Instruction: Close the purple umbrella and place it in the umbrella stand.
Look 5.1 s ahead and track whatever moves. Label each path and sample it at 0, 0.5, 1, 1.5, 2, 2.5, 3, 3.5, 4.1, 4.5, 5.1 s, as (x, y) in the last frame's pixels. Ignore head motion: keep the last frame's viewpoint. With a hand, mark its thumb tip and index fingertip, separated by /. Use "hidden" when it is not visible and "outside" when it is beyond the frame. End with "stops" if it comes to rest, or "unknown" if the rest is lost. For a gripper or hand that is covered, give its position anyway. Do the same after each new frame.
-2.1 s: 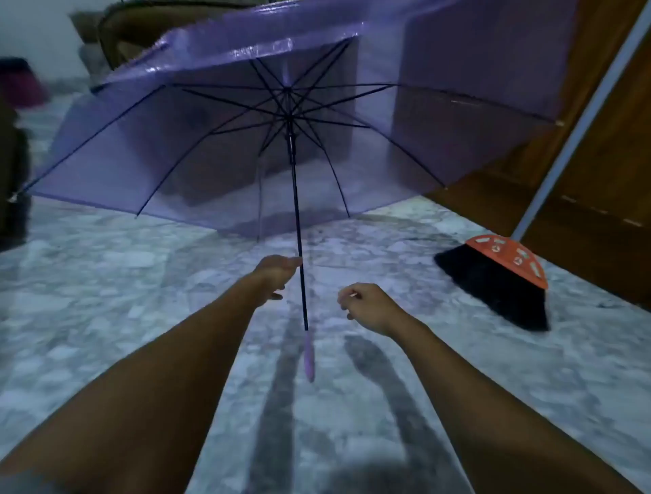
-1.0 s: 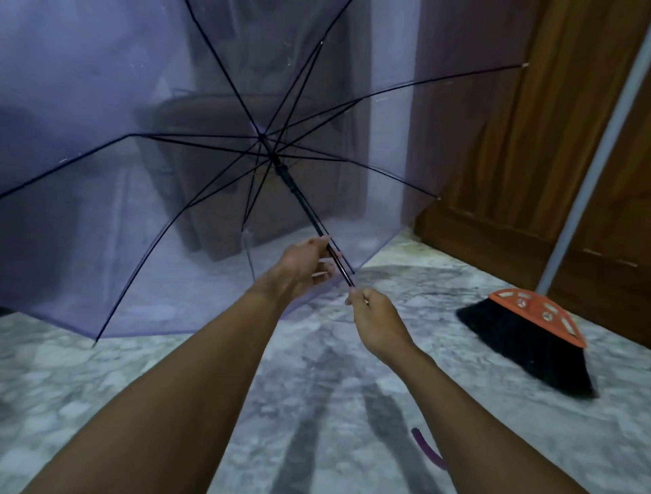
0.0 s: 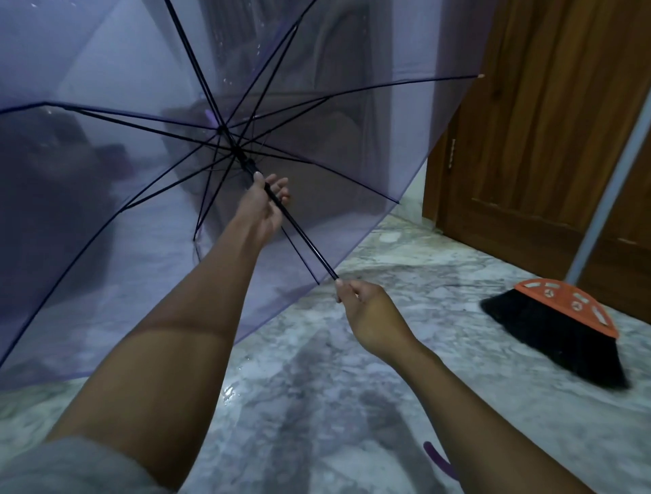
purple umbrella: (244, 163) (296, 154) (267, 160) (265, 166) (336, 141) (363, 151) (357, 160) (349, 211) (352, 230) (380, 242) (417, 256)
left hand: (259, 176)/(278, 181) (334, 186)/(341, 195) (304, 184)/(314, 194) (296, 191)/(301, 198) (365, 189)/(374, 199) (392, 188)/(405, 202) (392, 198)/(414, 210) (335, 271)/(340, 192) (340, 226)/(345, 206) (366, 201)/(381, 195) (386, 176)/(401, 197)
right hand: (340, 278)/(339, 306) (356, 233)/(352, 251) (358, 260)/(354, 286) (350, 286)/(352, 311) (373, 211)/(378, 248) (401, 207)/(399, 237) (400, 216)/(390, 244) (418, 232)/(453, 261) (446, 189)/(471, 179) (392, 254)/(395, 251) (412, 229)/(446, 197)

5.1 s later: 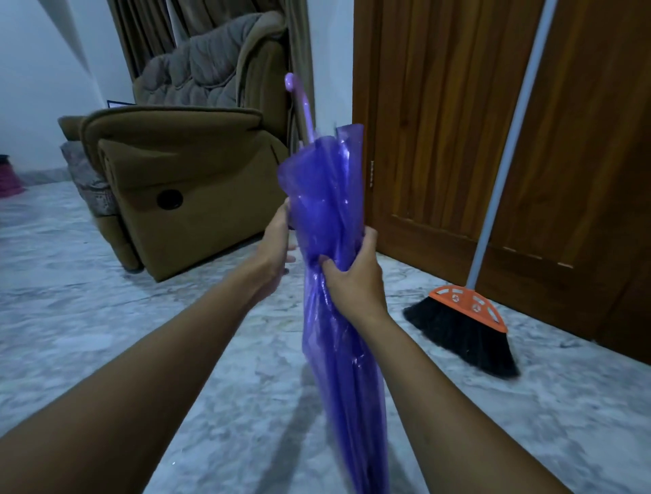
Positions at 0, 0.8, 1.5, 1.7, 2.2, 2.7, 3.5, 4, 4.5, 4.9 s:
purple umbrella: (334, 275) (307, 241) outside hidden hidden hidden hidden hidden hidden hidden
left hand: (294, 200)/(312, 219) (289, 167)/(308, 183) unknown
right hand: (322, 251)/(352, 220) (294, 236)/(307, 205) outside unknown

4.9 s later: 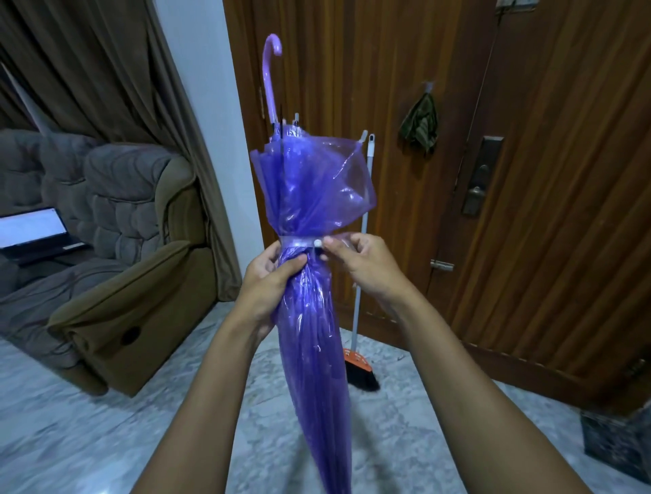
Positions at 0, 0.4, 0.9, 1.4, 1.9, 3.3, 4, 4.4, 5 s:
purple umbrella: (307, 285) (310, 300) (287, 294) (308, 306) (295, 292) (318, 282) (315, 293) (308, 291) (319, 291)
left hand: (308, 261)/(307, 244) (305, 274)/(314, 256) (271, 219)/(282, 240) (321, 278)/(289, 264) (315, 294)/(310, 273) (330, 290)/(319, 251) (343, 304)/(326, 250) (322, 292)/(315, 259) (323, 282)/(316, 256)
right hand: (323, 238)/(320, 245) (317, 249)/(314, 252) (299, 264)/(300, 277) (320, 255)/(319, 266) (313, 259)/(305, 262) (341, 255)/(336, 256) (333, 256)/(332, 266) (332, 258)/(320, 259) (332, 250)/(327, 258)

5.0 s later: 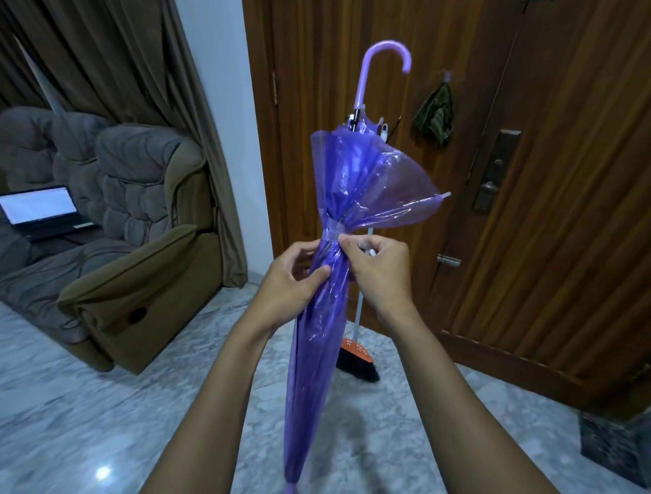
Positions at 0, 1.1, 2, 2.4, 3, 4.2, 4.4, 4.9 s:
purple umbrella: (328, 275) (304, 275) (282, 285) (289, 287) (301, 292) (545, 265) outside outside
left hand: (332, 266)/(326, 240) (312, 276)/(309, 251) (307, 274)/(303, 239) (314, 276)/(304, 242) (323, 286)/(319, 246) (551, 202)/(557, 199) outside outside
right hand: (343, 235)/(337, 242) (321, 245)/(319, 245) (314, 238)/(308, 239) (320, 238)/(313, 238) (330, 245)/(309, 249) (541, 249)/(545, 223) (630, 245)/outside outside

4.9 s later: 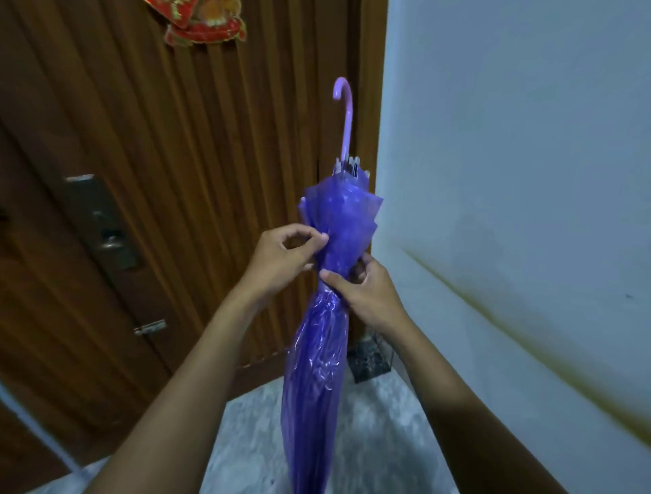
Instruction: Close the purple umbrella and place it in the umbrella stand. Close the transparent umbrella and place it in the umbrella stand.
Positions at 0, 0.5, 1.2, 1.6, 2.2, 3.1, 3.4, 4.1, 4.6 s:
purple umbrella: (325, 300) (386, 228) (381, 214) (372, 265) (372, 298) (371, 284) (371, 284) hidden hidden
left hand: (326, 236)/(328, 237) (378, 206)/(376, 194) (379, 216)/(375, 211) (368, 268)/(368, 265) (364, 303)/(370, 299) (336, 271)/(340, 269) (299, 278)/(302, 279) outside unknown
right hand: (321, 273)/(335, 253) (383, 222)/(388, 218) (384, 231)/(387, 225) (372, 271)/(377, 263) (372, 302)/(377, 296) (353, 259)/(354, 261) (321, 267)/(317, 267) outside unknown

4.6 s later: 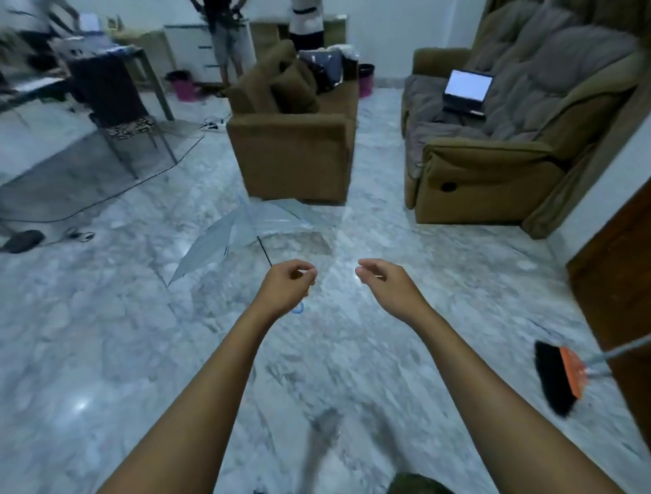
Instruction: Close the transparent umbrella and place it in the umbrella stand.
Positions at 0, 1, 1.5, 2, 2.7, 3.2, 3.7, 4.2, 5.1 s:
transparent umbrella with blue handle: (252, 236) (252, 236) (252, 236) (262, 231) (258, 236) (260, 234) (268, 225) (270, 228) (273, 229)
left hand: (313, 271)/(316, 274) (273, 269)/(274, 271) (267, 259)/(260, 260) (274, 246)/(277, 250) (262, 232)/(266, 234) (265, 228)/(269, 231) (276, 224)/(280, 229) (286, 228)/(289, 233) (288, 233)/(291, 237)
right hand: (358, 268)/(356, 262) (294, 266)/(297, 271) (281, 271)/(282, 269) (281, 256)/(280, 260) (286, 260)/(285, 266) (289, 256)/(291, 265) (288, 250)/(287, 254) (291, 242)/(292, 251) (290, 245)/(290, 251)

